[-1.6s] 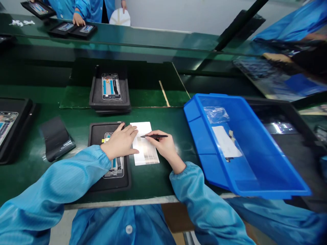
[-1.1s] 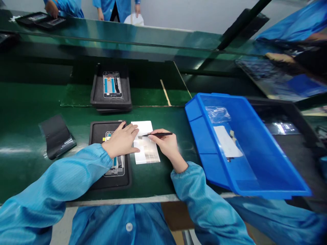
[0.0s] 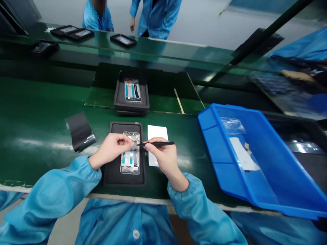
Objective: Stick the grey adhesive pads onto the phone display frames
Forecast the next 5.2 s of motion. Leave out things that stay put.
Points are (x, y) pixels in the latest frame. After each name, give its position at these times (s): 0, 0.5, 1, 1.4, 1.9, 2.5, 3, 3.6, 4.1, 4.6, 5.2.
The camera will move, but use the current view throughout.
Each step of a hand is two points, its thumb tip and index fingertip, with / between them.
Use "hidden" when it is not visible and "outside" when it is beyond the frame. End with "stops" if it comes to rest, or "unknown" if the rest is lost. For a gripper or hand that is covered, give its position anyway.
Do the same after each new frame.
black tweezers: (157, 144) (156, 142) (153, 140) (149, 140) (144, 141) stops
small grey adhesive pad: (135, 146) (133, 144) (134, 142) (131, 143) (127, 144) stops
left hand: (135, 145)/(133, 147) (129, 142)/(127, 143) (118, 151)/(112, 156) (123, 151)/(118, 158) (121, 152)/(118, 152) (122, 152)/(120, 151) (122, 153)/(120, 151) (122, 153)/(120, 151) (122, 153)/(120, 150) (122, 153)/(120, 150) (123, 154)/(124, 145)
right hand: (146, 145)/(149, 143) (145, 142)/(148, 141) (142, 138)/(145, 139) (138, 139)/(143, 140) (134, 141)/(137, 141) stops

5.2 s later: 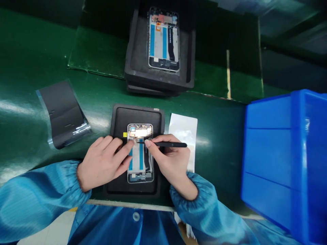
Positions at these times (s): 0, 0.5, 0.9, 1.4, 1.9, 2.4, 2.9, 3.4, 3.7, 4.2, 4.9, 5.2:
black tweezers: (164, 144) (170, 145) (169, 144) (169, 143) (168, 143) (169, 143) (181, 146) (204, 144) (200, 70) (192, 111) (169, 180) (228, 163)
black tray with phone display frame: (135, 150) (135, 150) (135, 150) (135, 150) (135, 150) (135, 150) (130, 147) (70, 135) outside outside stops
black tray with phone display frame: (161, 41) (161, 41) (161, 41) (161, 41) (161, 41) (161, 41) (161, 41) (161, 41) (160, 37) (150, 71) (131, 148) (130, 145)
left hand: (129, 156)/(132, 142) (130, 156)/(134, 141) (129, 155)/(136, 141) (129, 156)/(132, 143) (128, 156)/(131, 147) (129, 154)/(135, 141) (107, 157)/(101, 160) outside/(16, 145) outside (8, 124)/(11, 105) (150, 161)/(153, 150) (174, 158)/(182, 140)
right hand: (148, 141)/(152, 140) (151, 141)/(156, 141) (153, 141)/(157, 141) (154, 141)/(157, 140) (154, 141)/(157, 140) (155, 141)/(158, 139) (163, 140)/(164, 140) (208, 130)/(197, 125) (191, 69)/(186, 76) (190, 111)/(179, 112) (173, 186)/(164, 173) (223, 160)/(205, 159)

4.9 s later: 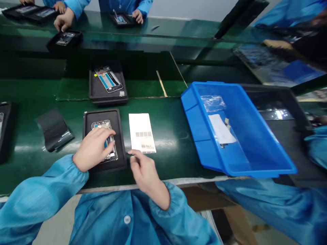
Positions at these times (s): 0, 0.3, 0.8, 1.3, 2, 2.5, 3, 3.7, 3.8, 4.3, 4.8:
black tweezers: (132, 154) (160, 131) (151, 128) (150, 133) (150, 133) (150, 133) (150, 133) (154, 131) (154, 129) (133, 120) (121, 122)
small grey adhesive pad: hidden hidden hidden (137, 136) (137, 136) (137, 136) (136, 136) (135, 136) (135, 135) (108, 128) (96, 129)
left hand: (113, 141)/(115, 135) (137, 142)/(139, 128) (134, 145)/(134, 129) (134, 145)/(134, 128) (134, 145)/(134, 129) (134, 145)/(134, 129) (134, 145)/(134, 128) (134, 145)/(134, 129) (135, 146)/(135, 128) (104, 126)/(104, 128) (94, 128)/(94, 130)
right hand: (134, 157)/(130, 152) (154, 129)/(152, 134) (141, 132)/(143, 130) (140, 134)/(142, 132) (140, 135)/(142, 133) (140, 134)/(142, 133) (140, 135)/(142, 133) (142, 134)/(146, 131) (143, 132)/(147, 129) (117, 123)/(124, 120) (107, 125)/(113, 120)

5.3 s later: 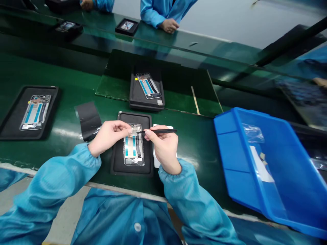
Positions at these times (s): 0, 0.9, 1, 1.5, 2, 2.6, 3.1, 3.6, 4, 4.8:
black tweezers: (158, 131) (150, 133) stops
left hand: (133, 130)/(130, 130) (126, 143)/(127, 140) (126, 144)/(127, 139) (126, 144)/(127, 139) (126, 144)/(127, 139) (126, 145)/(127, 140) (126, 145)/(127, 140) (126, 145)/(127, 140) (126, 144)/(127, 139) (127, 146)/(131, 136)
right hand: (145, 131)/(149, 129) (138, 133)/(142, 133) stops

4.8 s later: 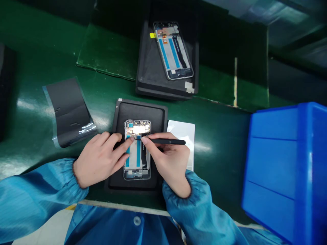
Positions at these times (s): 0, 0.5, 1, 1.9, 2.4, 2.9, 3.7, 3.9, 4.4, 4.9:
left hand: (125, 154)/(132, 138) (125, 153)/(130, 138) (125, 153)/(130, 137) (124, 153)/(132, 142) (125, 154)/(130, 142) (125, 154)/(131, 140) (124, 151)/(130, 136) (122, 154)/(125, 141) stops
right hand: (144, 138)/(148, 137) (143, 139)/(147, 137) (143, 139)/(148, 138) (149, 137)/(153, 135) (149, 137)/(153, 135) (149, 137)/(153, 135) (150, 140)/(153, 137) (148, 141)/(151, 138) stops

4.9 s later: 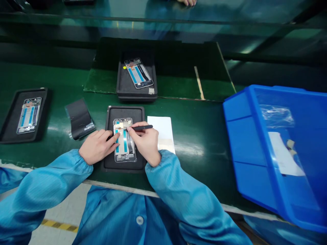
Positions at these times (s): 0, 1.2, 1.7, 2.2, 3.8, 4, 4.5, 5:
black tweezers: (139, 127) (179, 114) (163, 86) (156, 82) (189, 139) (184, 140) (191, 144) (192, 144)
black tray with phone display frame: (125, 139) (59, 124) (35, 113) (32, 113) (32, 113) (32, 113) hidden hidden
black tray with phone display frame: (137, 75) (137, 75) (137, 76) (135, 74) (124, 146) stops
left hand: (117, 144)/(118, 134) (14, 144)/(16, 134) (13, 123)/(7, 117) (114, 83)/(116, 90) (159, 151)/(159, 131) (159, 150)/(162, 128) (160, 151)/(166, 133) (160, 151)/(166, 134)
right hand: (128, 127)/(131, 127) (165, 116)/(167, 112) (154, 87)/(156, 98) (153, 86)/(157, 92) (169, 140)/(175, 137) (171, 140)/(174, 137) (176, 142)/(179, 140) (176, 143)/(180, 141)

